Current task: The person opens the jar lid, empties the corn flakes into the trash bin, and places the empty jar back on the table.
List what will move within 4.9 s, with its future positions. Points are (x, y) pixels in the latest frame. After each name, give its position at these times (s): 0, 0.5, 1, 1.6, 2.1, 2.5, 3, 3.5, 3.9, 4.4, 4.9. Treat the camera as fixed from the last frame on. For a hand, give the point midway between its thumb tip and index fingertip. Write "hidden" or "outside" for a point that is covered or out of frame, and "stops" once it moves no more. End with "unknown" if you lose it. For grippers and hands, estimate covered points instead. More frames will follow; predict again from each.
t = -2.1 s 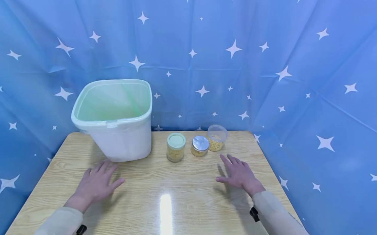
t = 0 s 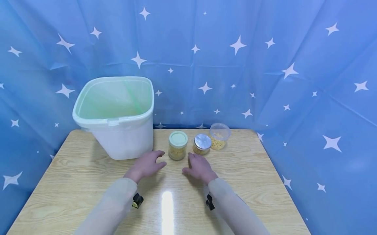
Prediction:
clear glass jar: (177, 150) (177, 150) (177, 148) (177, 150) (178, 152) (180, 154) (182, 160) (184, 163) (184, 164) (183, 164) (181, 162)
pale green jar lid: (178, 138) (178, 138) (178, 138) (178, 140) (178, 141) (178, 145) (175, 152) (176, 155) (175, 156) (174, 157) (173, 153)
right hand: (190, 161) (185, 157) (183, 150) (179, 152) (179, 154) (182, 158) (184, 166) (185, 168) (185, 168) (184, 168) (183, 165)

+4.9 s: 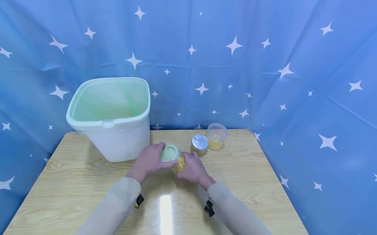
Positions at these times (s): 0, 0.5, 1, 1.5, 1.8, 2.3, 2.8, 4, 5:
pale green jar lid: (170, 154) (170, 155) (169, 157) (169, 156) (170, 157) (170, 156) (170, 156) (168, 153) (156, 154)
left hand: (175, 156) (179, 153) (177, 159) (178, 156) (178, 157) (178, 158) (178, 157) (176, 151) (165, 154)
right hand: (181, 166) (181, 167) (181, 169) (181, 169) (182, 169) (183, 168) (182, 169) (183, 169) (189, 168)

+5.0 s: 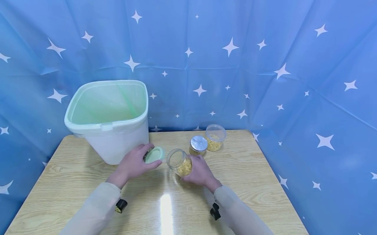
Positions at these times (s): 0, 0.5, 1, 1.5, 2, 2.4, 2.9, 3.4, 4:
pale green jar lid: (154, 156) (152, 162) (150, 166) (152, 168) (152, 169) (152, 171) (150, 170) (143, 171) (141, 173)
left hand: (163, 155) (160, 161) (157, 166) (158, 167) (158, 169) (158, 170) (155, 169) (148, 170) (144, 175)

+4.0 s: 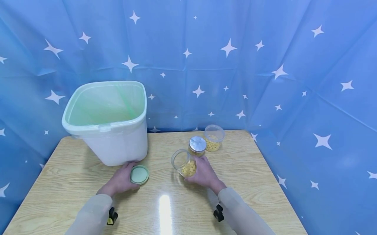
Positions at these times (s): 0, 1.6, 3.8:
clear glass jar: (184, 163) (182, 160) (173, 107)
left hand: (143, 176) (97, 158) (83, 128)
right hand: (191, 167) (188, 164) (185, 117)

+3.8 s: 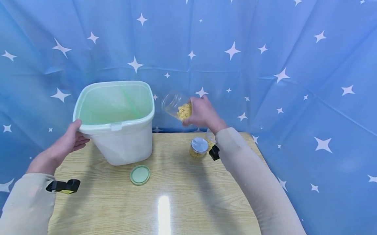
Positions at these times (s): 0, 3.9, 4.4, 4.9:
clear glass jar: (177, 107) (151, 94) stops
right hand: (189, 117) (170, 85) stops

